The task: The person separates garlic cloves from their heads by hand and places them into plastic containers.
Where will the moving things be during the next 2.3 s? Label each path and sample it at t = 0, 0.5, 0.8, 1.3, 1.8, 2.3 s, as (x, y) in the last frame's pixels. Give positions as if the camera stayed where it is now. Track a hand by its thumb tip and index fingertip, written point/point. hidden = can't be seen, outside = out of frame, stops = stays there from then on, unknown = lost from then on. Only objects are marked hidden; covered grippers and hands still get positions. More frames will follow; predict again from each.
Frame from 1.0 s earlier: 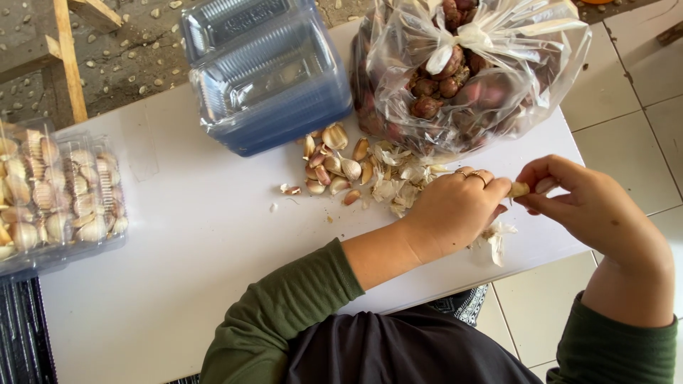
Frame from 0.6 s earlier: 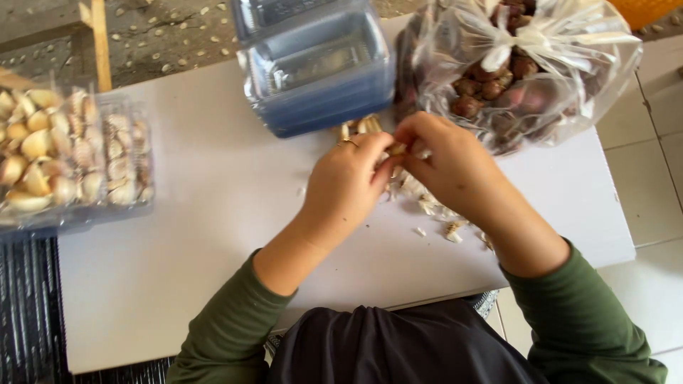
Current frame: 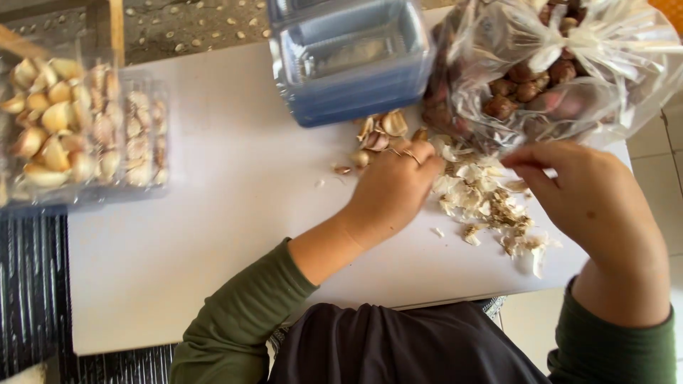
pale slender garlic clove: hidden hidden hidden hidden (516, 176) (520, 148)
left hand: (432, 168)/(433, 170) (489, 197)/(491, 191) (489, 186)/(492, 186) (485, 179)/(488, 177) (487, 174)/(491, 181) (457, 164)/(468, 162)
right hand: (519, 166)/(513, 158) (507, 174)/(525, 182) (502, 179)/(511, 178) (505, 172)/(518, 180) (528, 180)/(526, 179) (528, 155)/(533, 143)

